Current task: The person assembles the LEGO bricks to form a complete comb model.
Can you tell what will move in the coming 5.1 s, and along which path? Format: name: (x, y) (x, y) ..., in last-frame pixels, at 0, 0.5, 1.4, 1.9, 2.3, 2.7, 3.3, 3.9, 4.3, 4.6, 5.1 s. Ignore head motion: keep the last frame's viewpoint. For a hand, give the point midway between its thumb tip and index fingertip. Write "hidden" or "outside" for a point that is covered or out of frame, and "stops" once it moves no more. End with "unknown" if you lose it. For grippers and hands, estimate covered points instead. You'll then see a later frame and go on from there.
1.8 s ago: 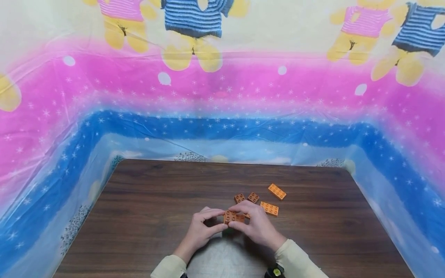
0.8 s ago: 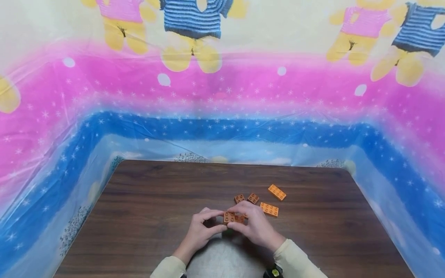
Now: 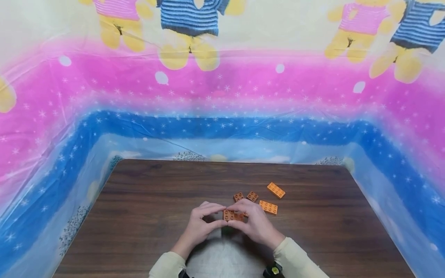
right hand: (221, 212) (222, 212) (222, 212) (226, 210) (246, 201) (260, 198) (274, 193) (275, 189) (272, 187) stops

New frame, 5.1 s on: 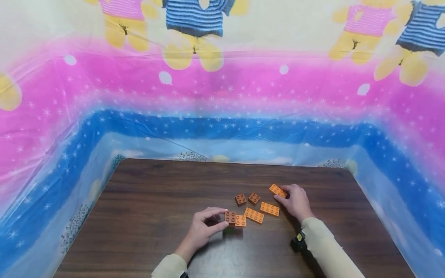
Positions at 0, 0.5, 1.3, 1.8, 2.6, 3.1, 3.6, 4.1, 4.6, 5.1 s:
orange rectangular LEGO plate: (278, 191) (278, 191) (279, 191) (277, 192) (266, 200) (258, 207) (244, 212) (238, 214) stops
right hand: (271, 189) (272, 189) (273, 188) (269, 189) (259, 197) (251, 204) (238, 210) (231, 211) stops

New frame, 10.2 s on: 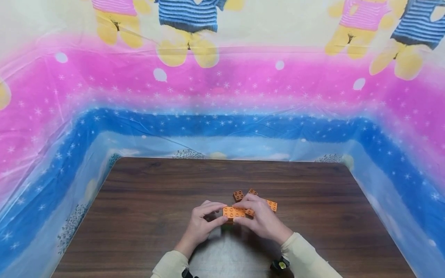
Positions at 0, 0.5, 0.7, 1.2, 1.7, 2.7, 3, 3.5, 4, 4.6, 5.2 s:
right hand: (228, 209) (227, 209) (227, 209) (238, 200) (250, 191) stops

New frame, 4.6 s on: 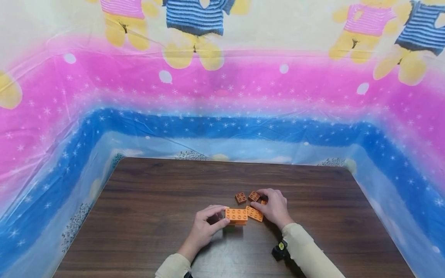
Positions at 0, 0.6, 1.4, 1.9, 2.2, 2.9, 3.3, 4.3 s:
brown square LEGO brick: (254, 196) (256, 195) (255, 193) (250, 194) (246, 197) (237, 204) (234, 207) (232, 210)
right hand: (248, 195) (250, 193) (248, 191) (244, 193) (239, 195) (232, 201) (229, 205) (226, 207)

